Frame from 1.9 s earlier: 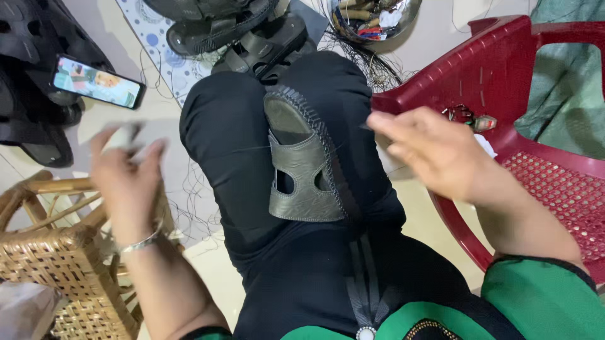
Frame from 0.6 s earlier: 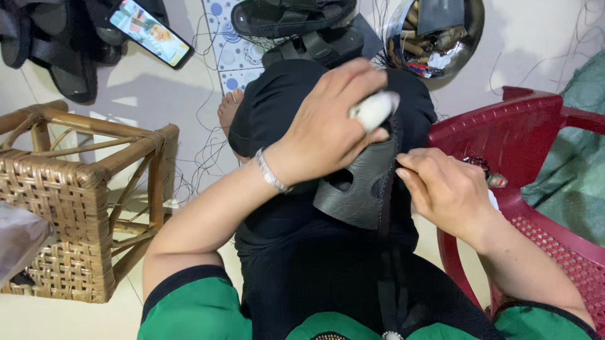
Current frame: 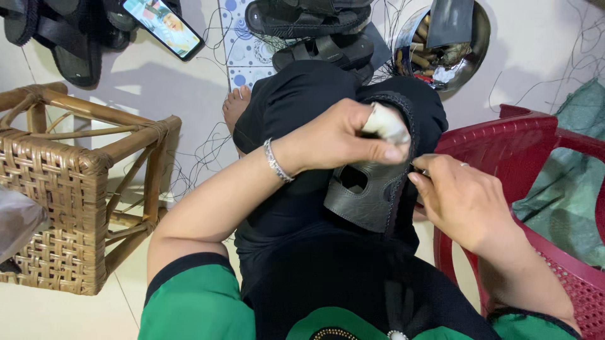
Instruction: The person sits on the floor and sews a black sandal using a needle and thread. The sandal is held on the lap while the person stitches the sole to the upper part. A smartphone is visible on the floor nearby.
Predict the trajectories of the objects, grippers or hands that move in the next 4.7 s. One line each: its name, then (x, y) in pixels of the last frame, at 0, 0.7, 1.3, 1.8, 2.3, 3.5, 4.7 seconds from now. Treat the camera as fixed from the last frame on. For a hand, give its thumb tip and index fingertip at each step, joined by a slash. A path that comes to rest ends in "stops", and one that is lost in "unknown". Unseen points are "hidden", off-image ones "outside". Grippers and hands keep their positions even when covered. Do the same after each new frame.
black sandal: (374, 172) (381, 173) (385, 169) (395, 169) (403, 168) (403, 168) (391, 171)
sewing awl needle: (420, 168) hidden hidden (427, 177) hidden (521, 155) (407, 159)
black sewing thread: hidden hidden (424, 168) (411, 153) (307, 150) (343, 136) hidden
left hand: (400, 158)/(399, 155) (383, 147)/(393, 148) (359, 145)/(404, 116) (362, 130)/(373, 122) (310, 170)/(310, 176) (211, 65)/(213, 59) (379, 177)/(369, 161)
right hand: (415, 180)/(423, 164) (418, 177)/(419, 157) (459, 174)/(448, 185) (434, 168)/(429, 158) outside (516, 161)/(532, 125) (413, 169)/(408, 157)

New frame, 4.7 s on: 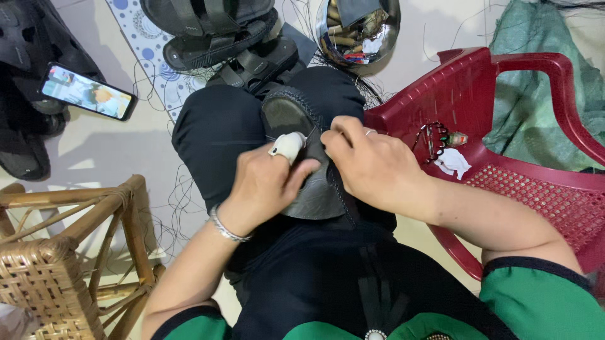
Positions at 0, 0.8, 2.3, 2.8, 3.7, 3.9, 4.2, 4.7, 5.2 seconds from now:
sewing awl needle: (327, 142) (333, 145) (337, 145) (338, 144) (368, 143) (353, 140) (352, 139) (339, 142) (340, 147)
black sewing thread: hidden hidden hidden hidden (255, 111) (228, 105) (240, 108) (278, 115) (315, 121)
left hand: (313, 166)/(298, 155) (305, 140)/(297, 133) (279, 132)/(283, 120) (301, 136)/(310, 133) (230, 91)/(216, 88) (313, 155)/(271, 159) (310, 152)/(284, 159) (268, 155)/(256, 163) (298, 135)/(289, 138)
right hand: (336, 149)/(327, 140) (334, 150)/(330, 140) (339, 148)/(336, 139) (339, 148)/(338, 137) (384, 152)/(368, 138) (369, 143)/(345, 139) (359, 147)/(337, 141) (337, 147)/(335, 136) (334, 150)/(333, 139)

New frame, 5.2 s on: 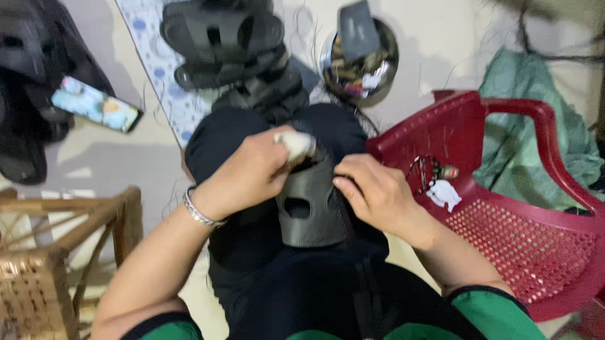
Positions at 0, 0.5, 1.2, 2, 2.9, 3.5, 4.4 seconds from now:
sewing awl needle: (340, 178) (374, 158) (369, 196) (379, 207) (523, 78) hidden hidden
black sewing thread: (317, 151) (349, 159) (339, 185) (340, 194) (349, 160) (259, 179) (253, 168)
left hand: (301, 164)/(292, 166) (304, 169)/(311, 162) (275, 156)/(272, 155) (219, 147)/(227, 131) (250, 171)/(255, 156) (249, 190)/(215, 208) (167, 120)/(180, 134)
right hand: (334, 181)/(334, 170) (401, 173)/(378, 154) (344, 193)/(342, 191) (351, 212)/(354, 213) (519, 67)/(517, 73) (530, 95)/(529, 97) (382, 136)/(376, 145)

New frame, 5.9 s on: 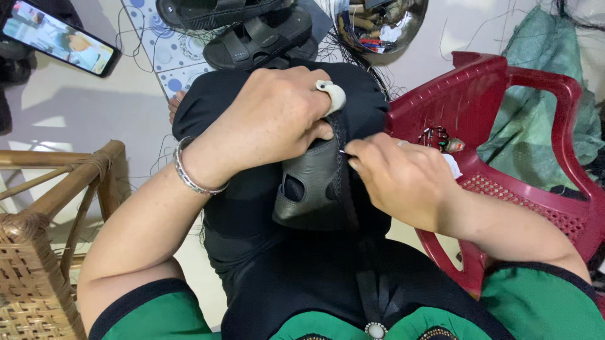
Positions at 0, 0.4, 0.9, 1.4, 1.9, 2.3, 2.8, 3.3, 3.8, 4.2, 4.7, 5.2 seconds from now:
black sandal: (317, 162) (323, 167) (323, 165) (321, 164) (332, 178) (329, 179) (335, 183) (331, 176) (333, 179) (333, 179) (333, 179) (325, 171)
sewing awl needle: (348, 153) (359, 155) (360, 156) (444, 166) (431, 156) (427, 164) (392, 173) (404, 172) (416, 171) (399, 166) (380, 161) (361, 157)
black sewing thread: hidden hidden hidden (380, 159) (299, 150) (327, 149) (350, 147) (367, 146) (375, 171) (331, 154) (281, 134) (261, 119)
left hand: (329, 127)/(310, 115) (300, 143)/(286, 150) (308, 144)/(307, 143) (315, 150)/(300, 148) (290, 138)/(294, 107) (329, 174)/(316, 154) (313, 177)/(308, 156) (299, 190)/(293, 157) (345, 183)/(365, 161) outside (146, 91)/(155, 140) (324, 173)/(283, 178)
right hand: (356, 160)/(354, 149) (359, 166)/(363, 155) (358, 166)/(361, 144) (445, 183)/(420, 147) (404, 163)/(399, 164) (401, 153)/(398, 155) (390, 171)/(380, 164) (591, 62)/(592, 61) (392, 164)/(390, 135) (439, 174)/(405, 201) (450, 127)/(439, 99) (399, 169)/(353, 152)

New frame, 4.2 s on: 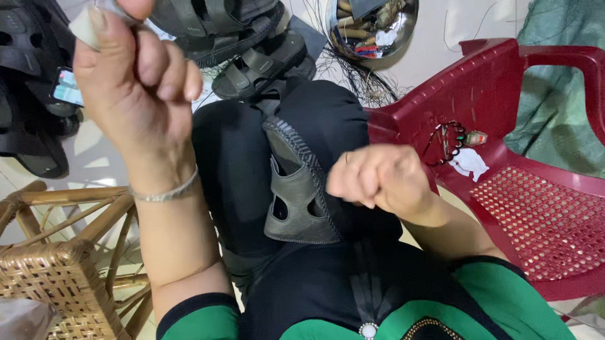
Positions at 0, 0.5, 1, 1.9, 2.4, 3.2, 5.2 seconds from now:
black sandal: (300, 185) (300, 185) (302, 177) (306, 186) (311, 191) (308, 189) (307, 178)
sewing awl needle: (374, 165) (354, 162) (336, 159) (327, 156) (330, 160) (334, 171) hidden
black sewing thread: (296, 160) (250, 148) (240, 137) (255, 105) hidden hidden hidden
left hand: (97, 21)/(146, 6) (135, 128)/(148, 167) (307, 179)/(269, 188) outside (288, 155)/(279, 163) (302, 152)/(288, 154) (173, 124)/(174, 107)
right hand: (388, 168)/(373, 198) (416, 119)/(399, 93) (376, 167)/(326, 157) (333, 164)/(326, 152) (334, 169)/(326, 156) (331, 179)/(328, 160) (536, 58)/(529, 51)

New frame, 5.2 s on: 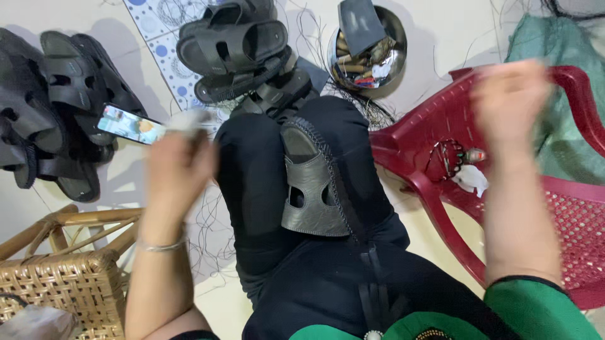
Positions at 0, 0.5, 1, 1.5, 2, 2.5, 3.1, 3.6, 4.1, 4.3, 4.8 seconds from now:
black sandal: (313, 181) (313, 181) (309, 186) (309, 183) (308, 183) (307, 178) (304, 171) (308, 173) (300, 164) (305, 176) (310, 181)
sewing awl needle: hidden (388, 118) (364, 171) (419, 105) (339, 167) (324, 161) (331, 161) (348, 160) (368, 160) (376, 160) (345, 160)
black sewing thread: hidden hidden (329, 178) (255, 173) hidden hidden hidden hidden hidden hidden hidden
left hand: (207, 136)/(208, 123) (292, 177)/(269, 183) (297, 163)/(278, 163) (156, 172)/(160, 169) (302, 155)/(293, 123) (312, 147)/(284, 139) (290, 181)/(292, 178) (303, 166)/(293, 161) (245, 123)/(244, 116) (287, 157)/(286, 147) (296, 169)/(289, 162)
right hand: (503, 82)/(495, 77) (391, 132)/(394, 106) (343, 168)/(341, 184) (401, 112)/(403, 84) (377, 174)/(340, 164) (346, 164)/(330, 158) (332, 165)/(335, 158) (387, 162)/(349, 153) (386, 148)/(379, 158) (348, 165)/(347, 170) (343, 158)/(339, 150)

